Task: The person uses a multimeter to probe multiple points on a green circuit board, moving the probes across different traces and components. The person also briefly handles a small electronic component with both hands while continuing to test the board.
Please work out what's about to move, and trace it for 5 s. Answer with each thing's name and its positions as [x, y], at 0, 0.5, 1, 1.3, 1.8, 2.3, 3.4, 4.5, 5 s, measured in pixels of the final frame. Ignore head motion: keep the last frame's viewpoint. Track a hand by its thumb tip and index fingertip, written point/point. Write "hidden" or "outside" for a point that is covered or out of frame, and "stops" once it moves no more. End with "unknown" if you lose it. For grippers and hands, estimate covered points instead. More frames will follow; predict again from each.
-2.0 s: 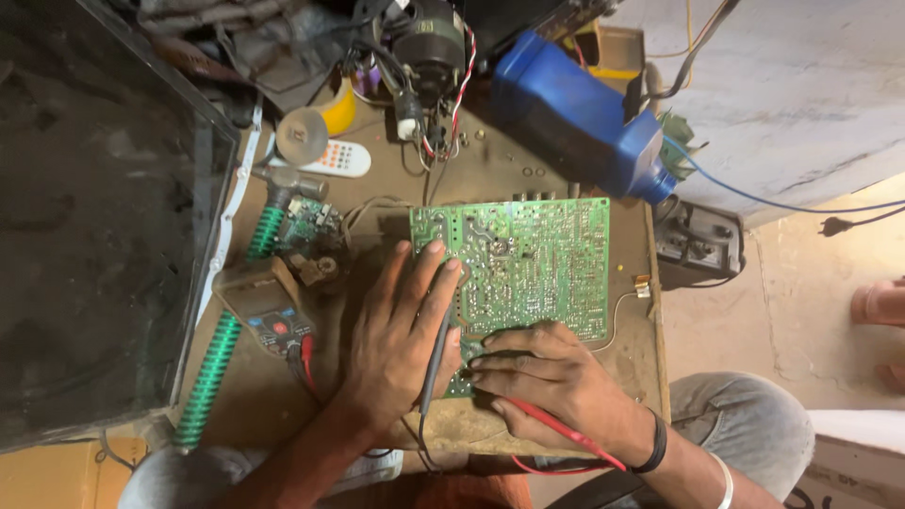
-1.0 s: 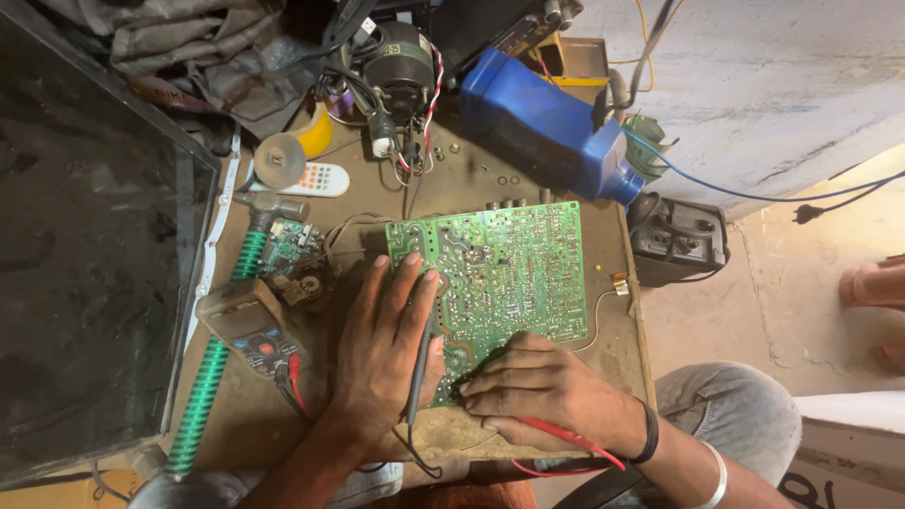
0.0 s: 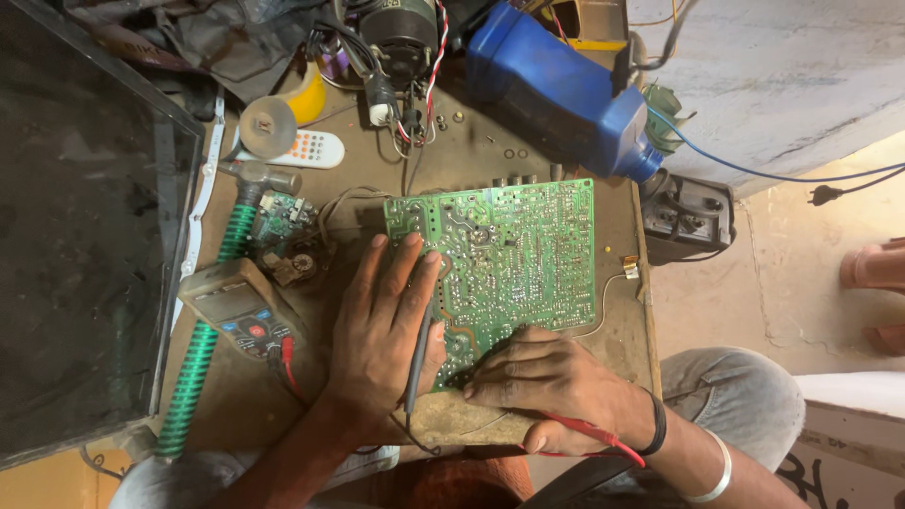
red multimeter probe: [577, 426] [581, 429] [654, 379] [615, 397] [613, 405] [619, 368] [604, 357] [607, 366] [609, 382]
right hand: [533, 449]/[473, 393] [547, 445]/[480, 389] [683, 407]/[593, 315] [605, 395]/[527, 350] [600, 409]/[520, 356] [657, 417]/[711, 321] [616, 399]/[762, 383] [623, 408]/[762, 381] [648, 437]/[759, 435]

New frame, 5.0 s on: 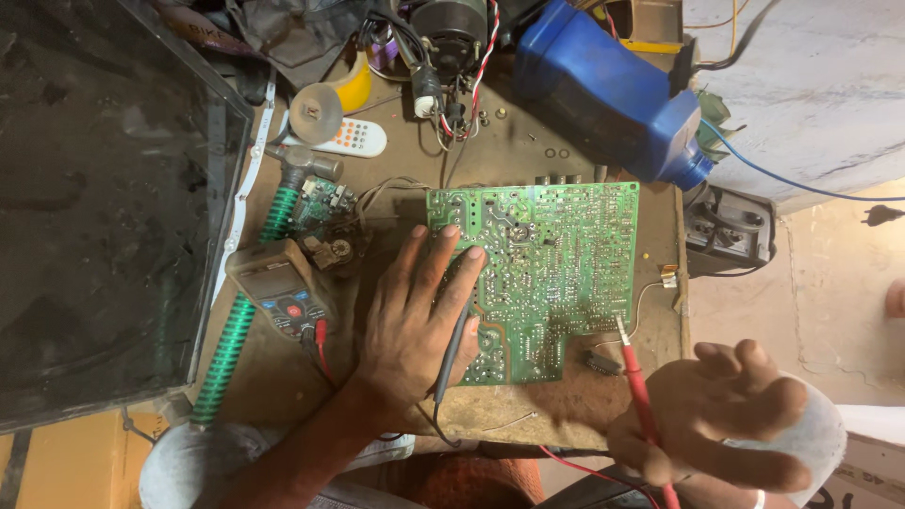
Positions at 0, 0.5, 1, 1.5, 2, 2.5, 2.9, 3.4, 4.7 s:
red multimeter probe: [639, 396] [638, 395] [649, 384] [645, 371] [651, 411] [595, 375] [577, 377] [582, 360] [563, 356]
black multimeter probe: [452, 349] [449, 364] [459, 349] [464, 343] [471, 348] [452, 388] [417, 348] [431, 350] [431, 344]
left hand: [470, 319]/[477, 254] [480, 333]/[495, 276] [483, 335]/[487, 293] [481, 332]/[484, 294] [483, 358]/[458, 333] [474, 386]/[468, 341] [461, 322]/[453, 298] [477, 310]/[476, 292] [473, 307]/[475, 289]
right hand: [676, 457]/[800, 467] [689, 481]/[813, 475] [704, 473]/[833, 439] [687, 443]/[821, 387] [685, 436]/[752, 352] [555, 378]/[541, 316] [567, 391]/[529, 328] [548, 353]/[560, 331] [532, 354]/[530, 328]

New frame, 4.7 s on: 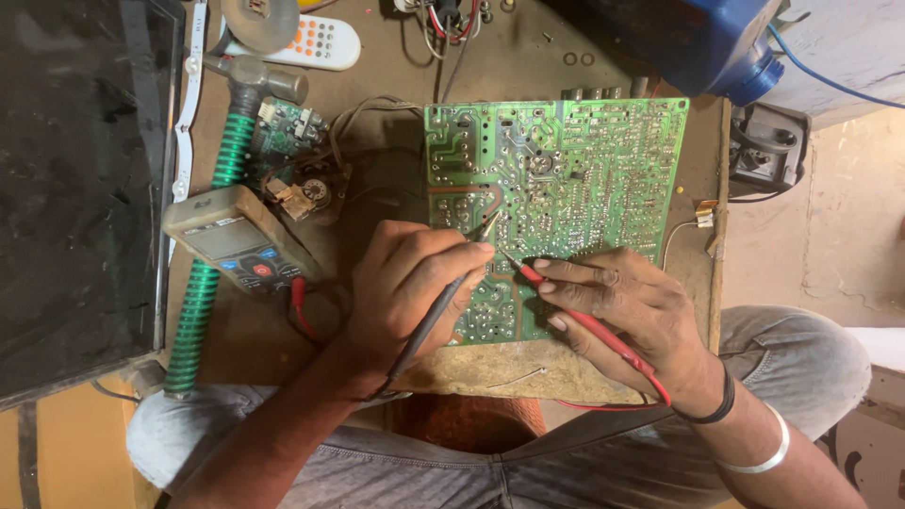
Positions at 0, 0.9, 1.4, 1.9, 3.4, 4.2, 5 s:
red multimeter probe: [591, 324] [619, 316] [634, 309] [629, 314] [689, 357] [582, 328] [582, 308]
black multimeter probe: [431, 315] [435, 310] [437, 313] [437, 314] [437, 335] [443, 318] [445, 313]
left hand: [481, 266]/[486, 247] [490, 267]/[487, 246] [491, 267]/[489, 247] [489, 267]/[490, 248] [488, 301]/[485, 289] [487, 265]/[488, 246] [487, 271]/[490, 251]
right hand: [552, 320]/[551, 291] [594, 296]/[599, 276] [604, 288]/[607, 267] [598, 294]/[597, 272] [633, 338]/[617, 310] [552, 300]/[572, 283] [555, 285]/[563, 256]

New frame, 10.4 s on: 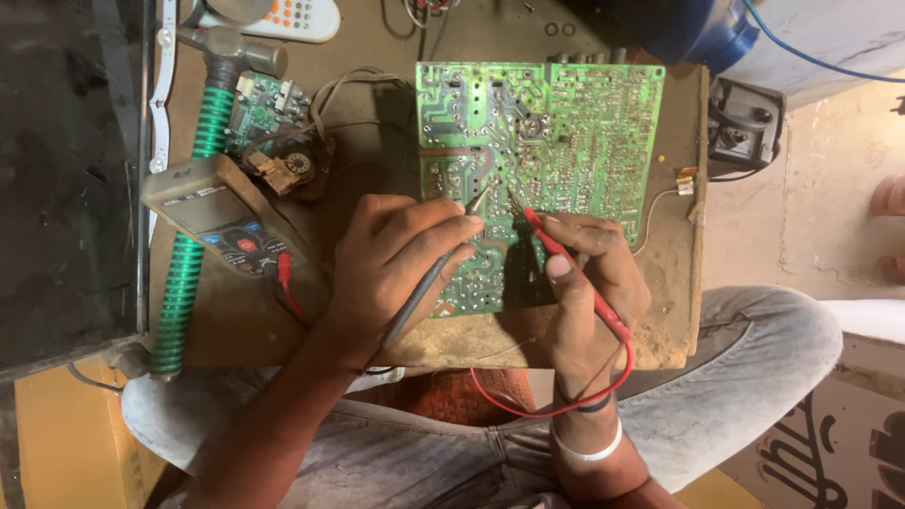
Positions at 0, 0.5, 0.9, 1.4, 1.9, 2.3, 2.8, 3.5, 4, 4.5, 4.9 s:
red multimeter probe: [573, 269] [569, 299] [547, 335] [553, 326] [547, 296] [549, 289] [549, 297] [532, 289] [530, 289] [546, 295] [781, 307]
black multimeter probe: [423, 286] [431, 290] [444, 318] [448, 319] [449, 314] [446, 310] [447, 311] [442, 307] [444, 304] [449, 309] [447, 315]
left hand: [467, 250]/[474, 223] [468, 264]/[472, 246] [473, 274]/[474, 257] [473, 271]/[472, 252] [481, 274]/[479, 250] [481, 275]/[479, 249] [480, 269]/[475, 244] [475, 267]/[472, 242] [475, 265]/[471, 240] [478, 267]/[475, 243] [484, 269]/[481, 245]
right hand: [558, 259]/[552, 227] [551, 273]/[545, 243] [523, 295]/[522, 268] [531, 290]/[531, 260] [530, 286]/[534, 256] [544, 291]/[543, 259] [538, 285]/[532, 259] [515, 275]/[516, 249] [512, 272]/[514, 248] [528, 278]/[533, 249] [744, 279]/[774, 272]

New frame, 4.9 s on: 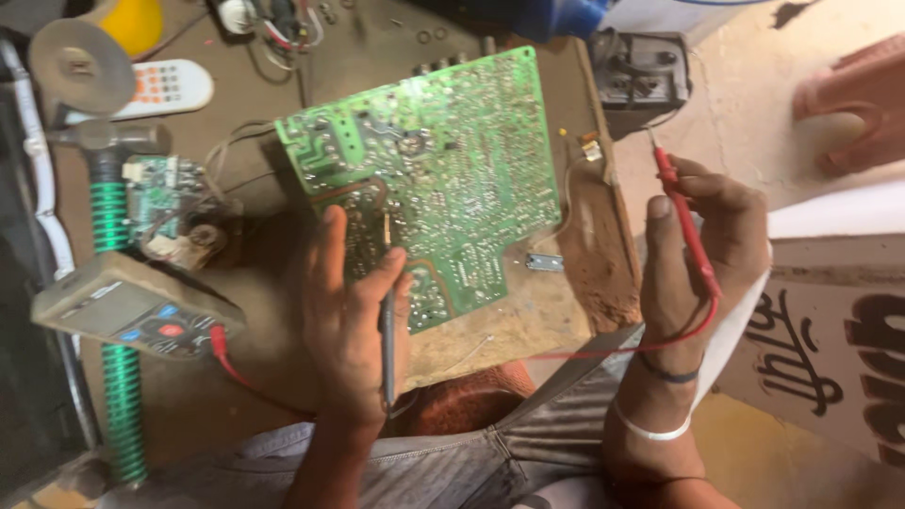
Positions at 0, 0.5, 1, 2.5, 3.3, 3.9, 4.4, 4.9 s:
red multimeter probe: [684, 219] [551, 255] stops
black multimeter probe: [387, 332] [384, 340] [391, 325] [352, 414] [421, 406] stops
small orange and silver component: [591, 147] [591, 147] hidden [426, 318] [454, 303] [435, 302] [436, 307] [442, 298]
left hand: [412, 274]/[395, 253] [405, 277]/[388, 260] [412, 276]/[392, 256] [362, 337]/[360, 327] [455, 331]/[427, 300] [421, 308]/[407, 298] [420, 316]/[414, 303] [433, 317]/[415, 291]
right hand: [651, 203]/[675, 187] [593, 214]/[592, 169] [571, 149]/[570, 127] [424, 315]/[437, 305] [457, 307]/[476, 295] [442, 304]/[461, 294] [438, 309]/[437, 290] [447, 301]/[457, 293]

